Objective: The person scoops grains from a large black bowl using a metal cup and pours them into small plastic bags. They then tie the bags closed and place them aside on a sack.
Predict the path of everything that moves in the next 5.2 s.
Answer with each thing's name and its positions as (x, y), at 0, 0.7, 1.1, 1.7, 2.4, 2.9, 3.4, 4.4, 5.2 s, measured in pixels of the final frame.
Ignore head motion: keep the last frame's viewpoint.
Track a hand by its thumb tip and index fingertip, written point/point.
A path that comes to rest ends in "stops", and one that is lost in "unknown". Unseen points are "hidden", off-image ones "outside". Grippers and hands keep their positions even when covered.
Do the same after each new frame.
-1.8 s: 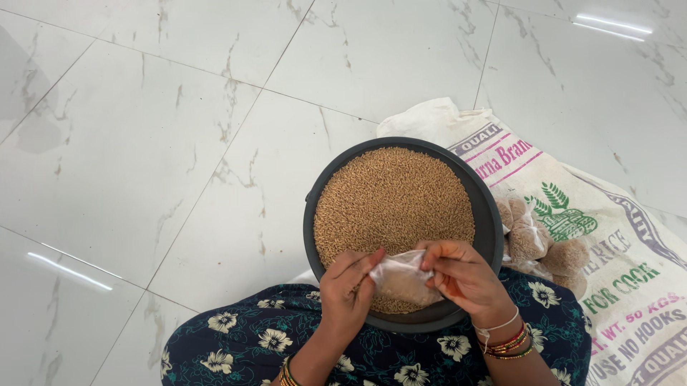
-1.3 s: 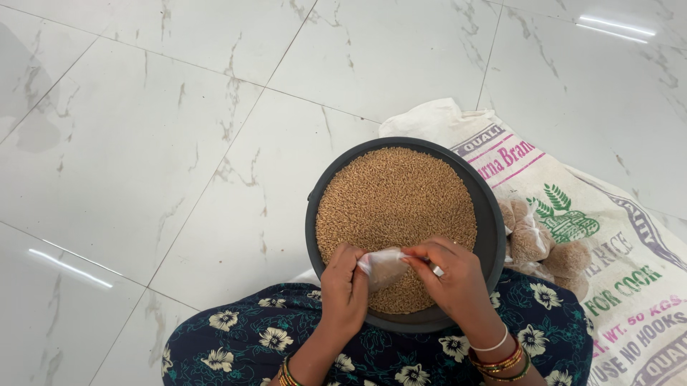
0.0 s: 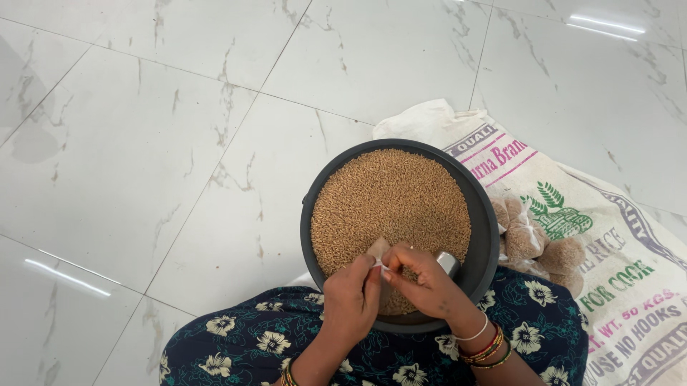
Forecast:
small plastic bag of grain: (379, 255) (374, 257) (381, 268) (386, 270) (387, 279) (375, 262) (377, 259) (518, 214) hidden
left hand: (377, 268)/(373, 267) (372, 262)/(374, 261) (370, 259)/(375, 260) (379, 274)/(370, 260) (379, 272)/(377, 261) (374, 269)/(375, 263) (356, 255)/(353, 259) (300, 259)/(288, 245) (366, 315)/(373, 298)
right hand: (382, 276)/(398, 279) (384, 275)/(396, 277) (383, 273)/(378, 263) (384, 269)/(382, 267) (397, 264)/(388, 268) (387, 269)/(386, 273) (398, 257)/(400, 259) (562, 208)/(560, 207) (497, 231)/(503, 233)

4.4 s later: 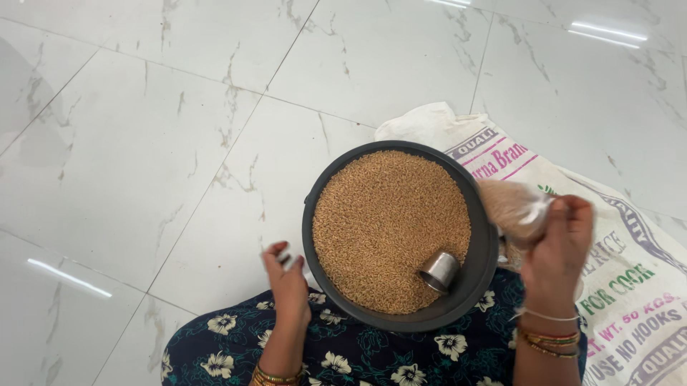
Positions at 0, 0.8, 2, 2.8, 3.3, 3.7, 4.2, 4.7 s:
small plastic bag of grain: hidden hidden (387, 256) (402, 242) (396, 255) (374, 257) (384, 261) (378, 265)
left hand: (299, 256)/(288, 242) (365, 312)/(371, 295) (379, 257)/(367, 263) (379, 255)/(375, 253) (358, 241)/(365, 259) (352, 239)/(367, 243) (381, 256)/(370, 250) (356, 249)/(354, 245)
right hand: (556, 205)/(555, 203) (494, 229)/(501, 230) (385, 266)/(380, 259) (436, 222)/(425, 226) (433, 219)/(447, 217) (365, 304)/(368, 251) (398, 250)/(381, 255) (400, 257)/(404, 254)

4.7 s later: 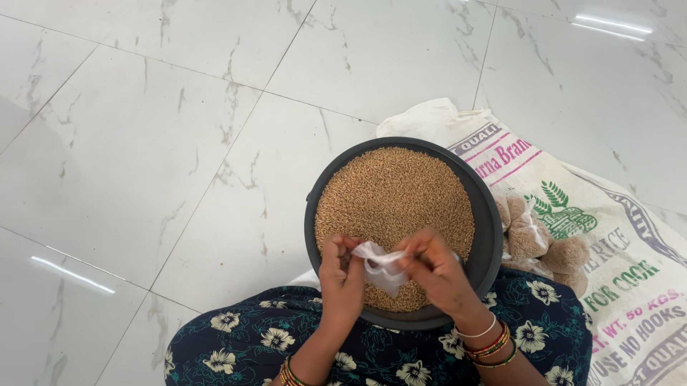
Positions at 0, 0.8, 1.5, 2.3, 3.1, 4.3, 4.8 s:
small plastic bag of grain: (381, 268) (388, 262) (371, 267) (393, 264) (382, 257) (379, 252) (363, 245)
small metal cup: (455, 261) (455, 261) (455, 261) (455, 261) (455, 261) hidden (404, 248)
left hand: (359, 251)/(356, 248) (365, 269)/(376, 244) (379, 270)/(368, 266) (377, 277)/(378, 269) (382, 279)/(388, 268) (365, 274)/(358, 233) (358, 272)/(333, 235)
right hand: (404, 260)/(408, 258) (407, 256)/(396, 250) (385, 274)/(382, 268) (399, 260)/(409, 248) (402, 266)/(392, 238) (424, 280)/(417, 265) (394, 264)/(404, 252)

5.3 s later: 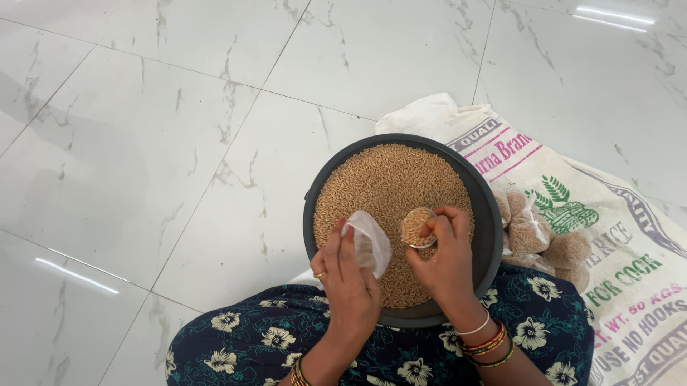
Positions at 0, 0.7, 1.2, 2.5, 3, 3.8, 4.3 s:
small plastic bag of grain: (367, 243) (396, 244) (392, 235) (382, 237) (383, 235) (386, 237) (391, 237)
small metal cup: (420, 228) (426, 227) (409, 232) (417, 246) (426, 222) (400, 234) (423, 231)
left hand: (356, 270)/(346, 229) (387, 243)/(394, 211) (376, 243)/(391, 209) (358, 239)/(369, 207) (359, 238)/(367, 208) (375, 248)/(383, 205) (372, 250)/(381, 207)
right hand: (412, 247)/(428, 234) (410, 246)/(443, 219) (404, 250)/(411, 222) (413, 259)/(420, 240) (419, 240)/(443, 240) (408, 248)/(408, 224) (418, 240)/(434, 214)

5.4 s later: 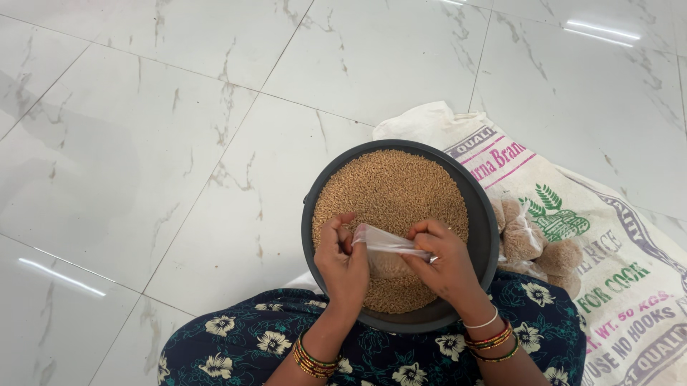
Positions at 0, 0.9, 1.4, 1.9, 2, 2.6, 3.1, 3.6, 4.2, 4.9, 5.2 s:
small plastic bag of grain: (386, 253) (425, 257) (428, 264) (410, 254) (409, 252) (413, 259) (420, 267) (400, 250) (402, 241) (415, 277) (407, 276)
left hand: (359, 230)/(354, 219) (386, 246)/(405, 242) (402, 251)/(406, 239) (385, 242)/(385, 245) (384, 240)/(384, 243) (397, 250)/(391, 252) (411, 271)/(398, 274) (427, 282)/(412, 284) (413, 268)/(410, 263) (405, 252)/(401, 250) (400, 250)/(403, 246)
right hand: (404, 256)/(417, 253) (452, 226)/(451, 224) (448, 234)/(452, 232) (440, 250)/(434, 240) (436, 254)/(429, 240) (434, 242)/(432, 246) (438, 243)/(443, 249) (422, 241)/(419, 243) (415, 249)/(413, 247) (413, 267)/(429, 265) (411, 265)/(424, 264)

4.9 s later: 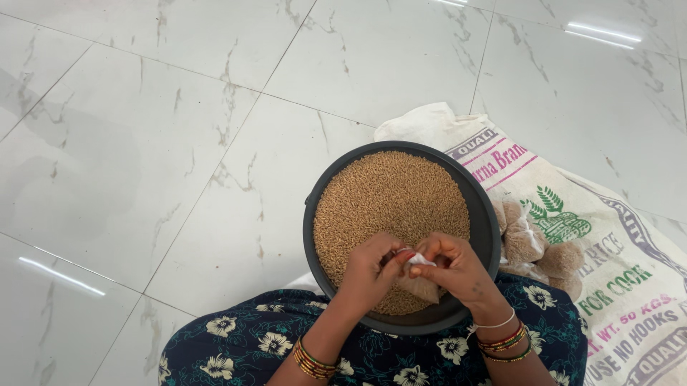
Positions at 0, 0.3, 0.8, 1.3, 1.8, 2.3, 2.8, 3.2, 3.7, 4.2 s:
small plastic bag of grain: (418, 279) (409, 278) (404, 269) (395, 269) (399, 283) (398, 244) (401, 254) (390, 252) (391, 241) (397, 263)
left hand: (408, 254)/(404, 251) (402, 251)/(405, 247) (399, 244)/(397, 243) (390, 239)/(392, 234) (398, 247)/(397, 243) (408, 259)/(407, 238) (398, 249)/(399, 245) (376, 237)/(375, 239) (388, 243)/(386, 245) (384, 279)/(387, 267)
right hand: (415, 269)/(432, 266) (413, 267)/(426, 265) (406, 259)/(415, 258) (398, 259)/(401, 251) (406, 270)/(394, 272) (421, 248)/(408, 244) (412, 254)/(412, 257) (409, 265)/(415, 267) (412, 250)/(412, 250) (413, 265)/(410, 264)

